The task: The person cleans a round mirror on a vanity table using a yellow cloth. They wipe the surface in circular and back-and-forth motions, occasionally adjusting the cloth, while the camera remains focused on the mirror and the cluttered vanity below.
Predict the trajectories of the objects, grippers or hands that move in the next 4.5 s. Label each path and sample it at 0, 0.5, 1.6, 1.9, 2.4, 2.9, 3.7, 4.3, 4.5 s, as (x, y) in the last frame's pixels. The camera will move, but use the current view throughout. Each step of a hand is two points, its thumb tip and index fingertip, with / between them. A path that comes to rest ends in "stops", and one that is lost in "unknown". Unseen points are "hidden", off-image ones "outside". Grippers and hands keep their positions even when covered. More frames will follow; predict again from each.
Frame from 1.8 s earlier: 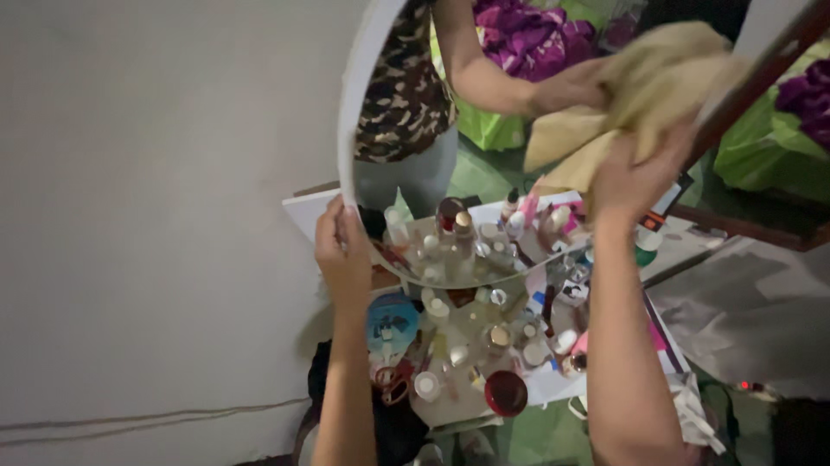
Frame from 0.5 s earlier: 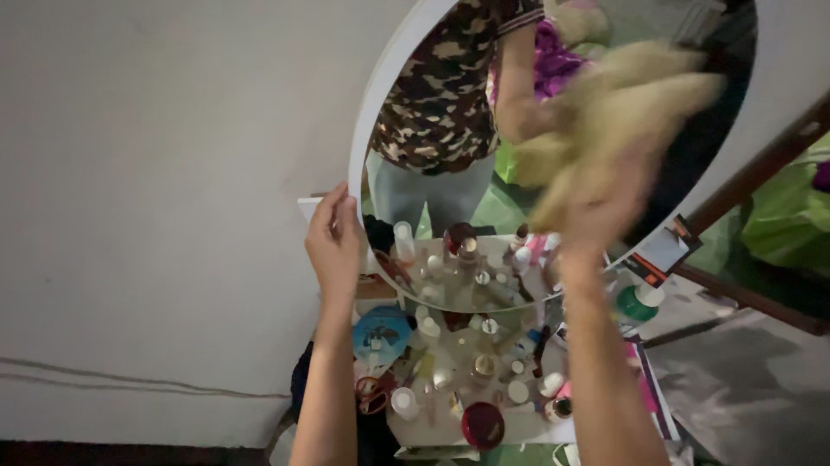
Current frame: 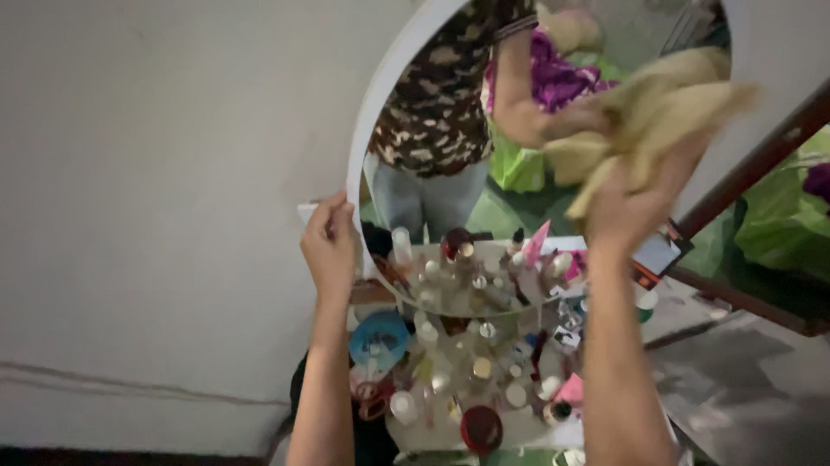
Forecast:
yellow cloth: (664, 127) (663, 144) (664, 105) (433, 134) (430, 132) (424, 161) (563, 52) (594, 48) (412, 172)
left hand: (347, 206)/(346, 195) (339, 206)/(341, 185) (335, 205)/(337, 188) (337, 204)/(338, 190) (337, 206)/(338, 190) (337, 208)/(338, 195) (332, 210)/(331, 185) stops
right hand: (626, 147)/(692, 127) (626, 169)/(680, 131) (626, 143)/(690, 87) (464, 143)/(446, 123) (454, 137)/(429, 117) (450, 165)/(421, 146) (541, 80)/(554, 36) (580, 95)/(588, 32) (438, 177)/(414, 151)

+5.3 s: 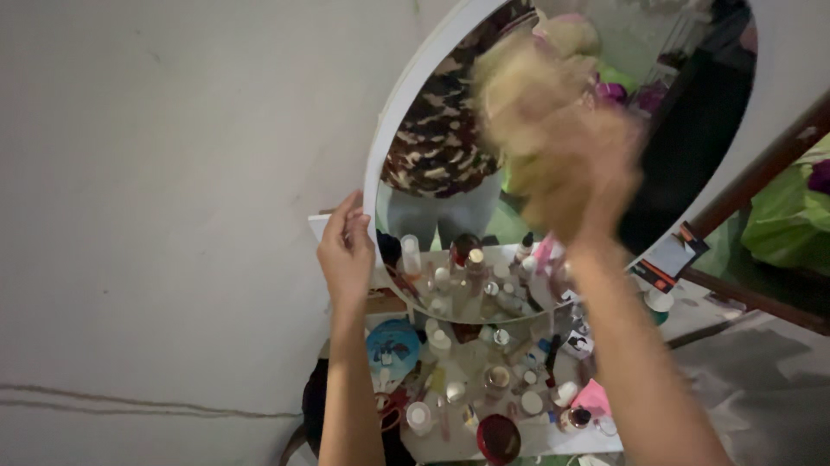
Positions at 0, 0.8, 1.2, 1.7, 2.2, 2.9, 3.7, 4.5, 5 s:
yellow cloth: (545, 123) (607, 85) (590, 93) (563, 133) (505, 148) (686, 63) (461, 185) (566, 153) (440, 181)
right hand: (545, 152)/(536, 127) (563, 126)/(581, 72) (590, 102)/(616, 90) (541, 137)/(543, 123) (510, 170)/(504, 151) (608, 104)/(601, 90) (490, 205)/(474, 192) (564, 184)/(559, 152) (465, 203)/(462, 174)

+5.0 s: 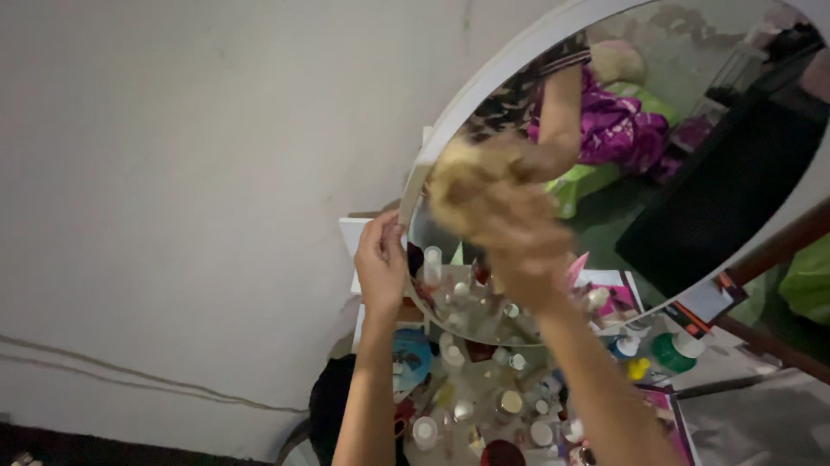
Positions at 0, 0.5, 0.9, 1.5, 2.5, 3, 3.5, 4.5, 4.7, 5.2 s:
yellow cloth: (482, 194) (449, 208) (603, 138) (715, 150) (633, 198) (531, 218) (537, 216) (754, 193) (538, 217) (624, 186)
right hand: (505, 219)/(506, 190) (459, 229)/(440, 212) (563, 187)/(557, 160) (644, 191)/(684, 157) (597, 225)/(632, 203) (531, 251)/(535, 235) (571, 236)/(567, 212) (708, 220)/(779, 181) (552, 238)/(562, 216) (594, 218)/(644, 170)

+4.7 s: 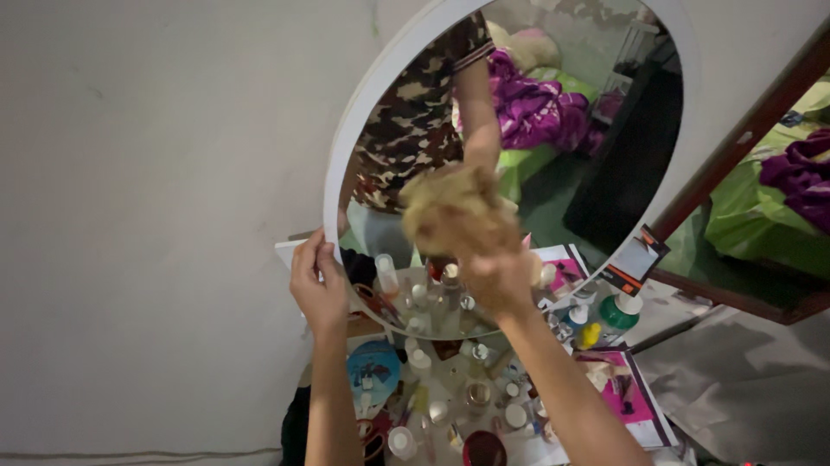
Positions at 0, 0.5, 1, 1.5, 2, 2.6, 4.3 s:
yellow cloth: (456, 217) (525, 174) (607, 132) (633, 102) (558, 102) (611, 68) (504, 172)
right hand: (474, 235)/(478, 212) (507, 208)/(537, 157) (560, 174)/(603, 121) (599, 153)/(645, 75) (548, 128)/(563, 88) (586, 112)/(620, 35) (534, 165)/(534, 158)

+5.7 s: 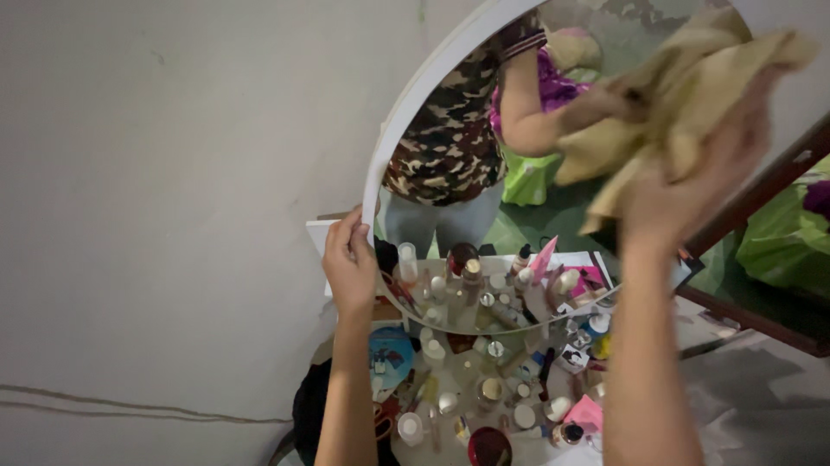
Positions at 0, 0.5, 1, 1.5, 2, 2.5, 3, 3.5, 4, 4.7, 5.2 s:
yellow cloth: (703, 110) (704, 121) (552, 195) (467, 237) (501, 221) (619, 185) (695, 159) (504, 187) (443, 244) (435, 225) (432, 283)
right hand: (636, 165)/(682, 111) (672, 168)/(729, 116) (552, 220)/(563, 200) (485, 259)/(483, 246) (509, 242)/(532, 212) (581, 212)/(633, 190) (627, 173)/(627, 155) (511, 200)/(545, 180) (454, 255)/(435, 248) (447, 229)/(423, 206) (417, 297)/(394, 282)

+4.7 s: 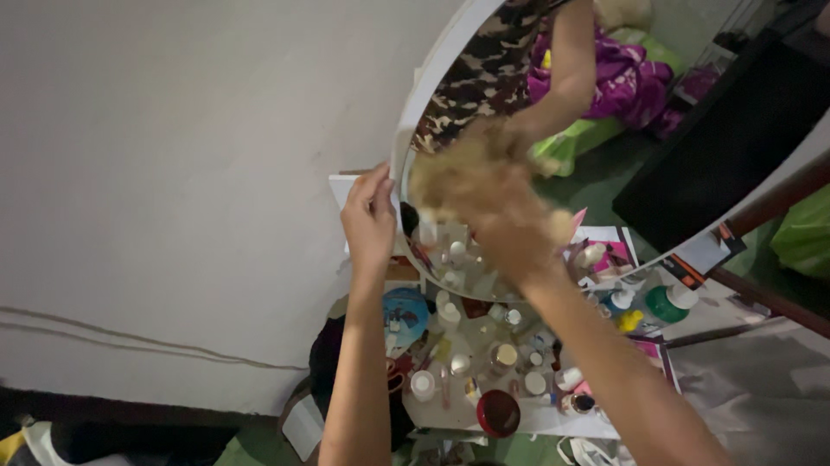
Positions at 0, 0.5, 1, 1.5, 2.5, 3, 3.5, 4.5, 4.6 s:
yellow cloth: (469, 188) (456, 249) (473, 212) (654, 110) (798, 164) (672, 216) (546, 245) (536, 276) (532, 292)
right hand: (481, 193)/(459, 166) (439, 262)/(417, 245) (489, 210)/(473, 190) (605, 155)/(627, 116) (764, 176)/(824, 140) (648, 230)/(676, 208) (548, 275)/(539, 266) (573, 272)/(579, 272) (560, 277)/(547, 269)

